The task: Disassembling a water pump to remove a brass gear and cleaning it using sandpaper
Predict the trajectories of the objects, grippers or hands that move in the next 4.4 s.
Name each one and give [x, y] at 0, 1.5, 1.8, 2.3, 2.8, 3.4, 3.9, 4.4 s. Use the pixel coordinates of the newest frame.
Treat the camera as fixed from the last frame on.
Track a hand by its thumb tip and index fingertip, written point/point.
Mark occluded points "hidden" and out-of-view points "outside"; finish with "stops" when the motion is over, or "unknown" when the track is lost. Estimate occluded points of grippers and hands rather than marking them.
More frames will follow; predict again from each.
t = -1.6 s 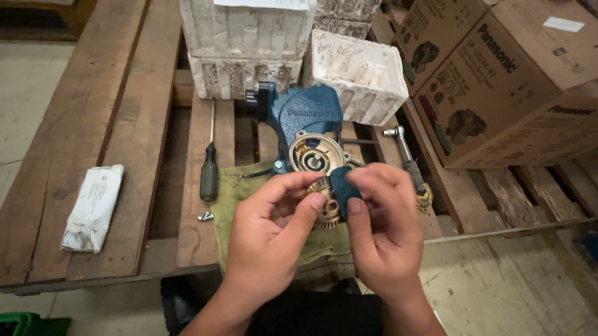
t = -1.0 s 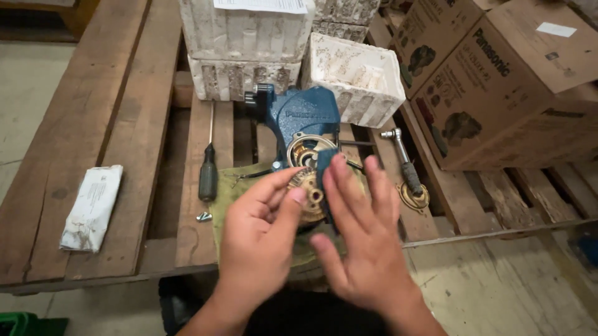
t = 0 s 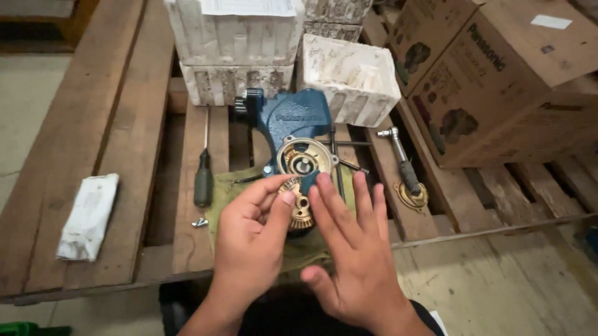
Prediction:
brass gear: [298, 203] [299, 202] [301, 204] [283, 187] [305, 193] [305, 185] [327, 193] [310, 189]
folded blue sandpaper: [311, 182] [313, 178] [311, 178] [336, 201] [333, 184] [325, 177] [348, 161] [334, 189]
left hand: [291, 194]/[298, 175] [292, 194]/[297, 172] [295, 197]/[300, 177] [268, 187]/[270, 161] [295, 191]/[300, 166] [295, 185]/[293, 165] [317, 203]/[313, 172] [301, 194]/[298, 167]
right hand: [304, 269]/[313, 186] [313, 270]/[318, 187] [309, 258]/[317, 187] [344, 221]/[363, 193] [333, 196]/[339, 171] [327, 177]/[324, 182] [344, 171]/[336, 189] [331, 189]/[324, 187]

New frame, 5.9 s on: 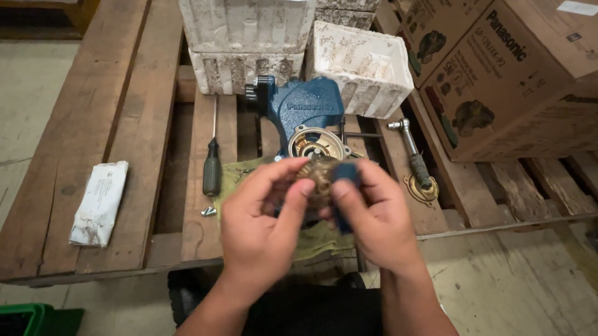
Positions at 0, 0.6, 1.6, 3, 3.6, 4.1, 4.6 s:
brass gear: [318, 183] [317, 187] [332, 196] [326, 200] [322, 196] [332, 198] [334, 199]
folded blue sandpaper: [344, 189] [392, 171] [355, 189] [348, 190] [352, 197] [376, 186] [370, 186]
left hand: [307, 186]/[307, 164] [302, 183]/[304, 161] [318, 196]/[326, 177] [314, 199]/[321, 182] [310, 192]/[319, 178] [314, 193]/[322, 175] [323, 199]/[323, 168]
right hand: [338, 187]/[332, 184] [403, 156]/[366, 155] [351, 178]/[347, 196] [343, 187]/[336, 196] [344, 191]/[334, 191] [377, 170]/[349, 180] [361, 183]/[350, 179]

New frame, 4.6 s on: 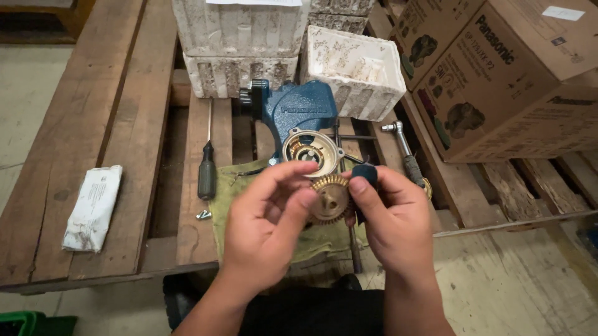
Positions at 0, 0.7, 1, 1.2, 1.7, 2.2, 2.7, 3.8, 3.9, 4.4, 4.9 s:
brass gear: [328, 200] [327, 199] [327, 204] [331, 212] [316, 199] [321, 205] [320, 201] [325, 209] [331, 202] [329, 205] [316, 180]
folded blue sandpaper: [363, 186] [357, 195] [358, 204] [360, 194] [342, 202] [346, 201] [345, 193] [345, 197] [354, 189] [358, 202] [388, 185]
left hand: [317, 199]/[317, 168] [329, 210]/[325, 174] [324, 213]/[327, 180] [330, 218]/[333, 187] [314, 201]/[319, 175] [320, 205]/[325, 182] [316, 198]/[320, 174] [322, 202]/[324, 171] [325, 206]/[324, 165] [320, 206]/[327, 183] [307, 189]/[295, 159]
right hand: [355, 183]/[344, 180] [350, 192]/[347, 176] [351, 203]/[341, 189] [352, 193]/[353, 207] [332, 199]/[330, 190] [337, 195]/[329, 167] [332, 194]/[329, 159] [339, 201]/[339, 182] [346, 190]/[346, 180] [345, 197]/[339, 191] [379, 173]/[372, 171]

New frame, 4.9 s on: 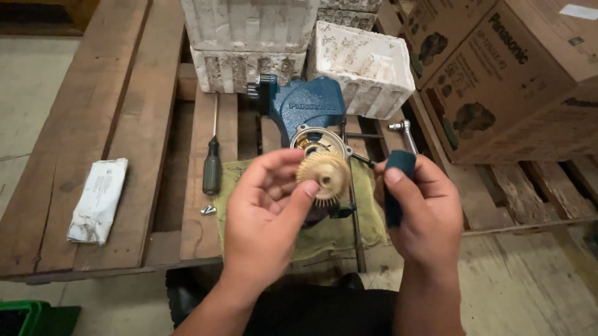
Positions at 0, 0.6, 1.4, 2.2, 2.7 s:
brass gear: [324, 178] [330, 181] [338, 191] [328, 215] [299, 162]
folded blue sandpaper: [397, 185] [356, 202] [366, 195] [348, 197] [435, 167]
left hand: [314, 187]/[303, 156] [326, 196]/[317, 162] [336, 205]/[332, 172] [327, 219]/[336, 189] [293, 178]/[275, 135]
right hand: [388, 172]/[381, 170] [351, 193]/[350, 176] [358, 187]/[349, 189] [339, 198]/[350, 217] [426, 160]/[413, 186]

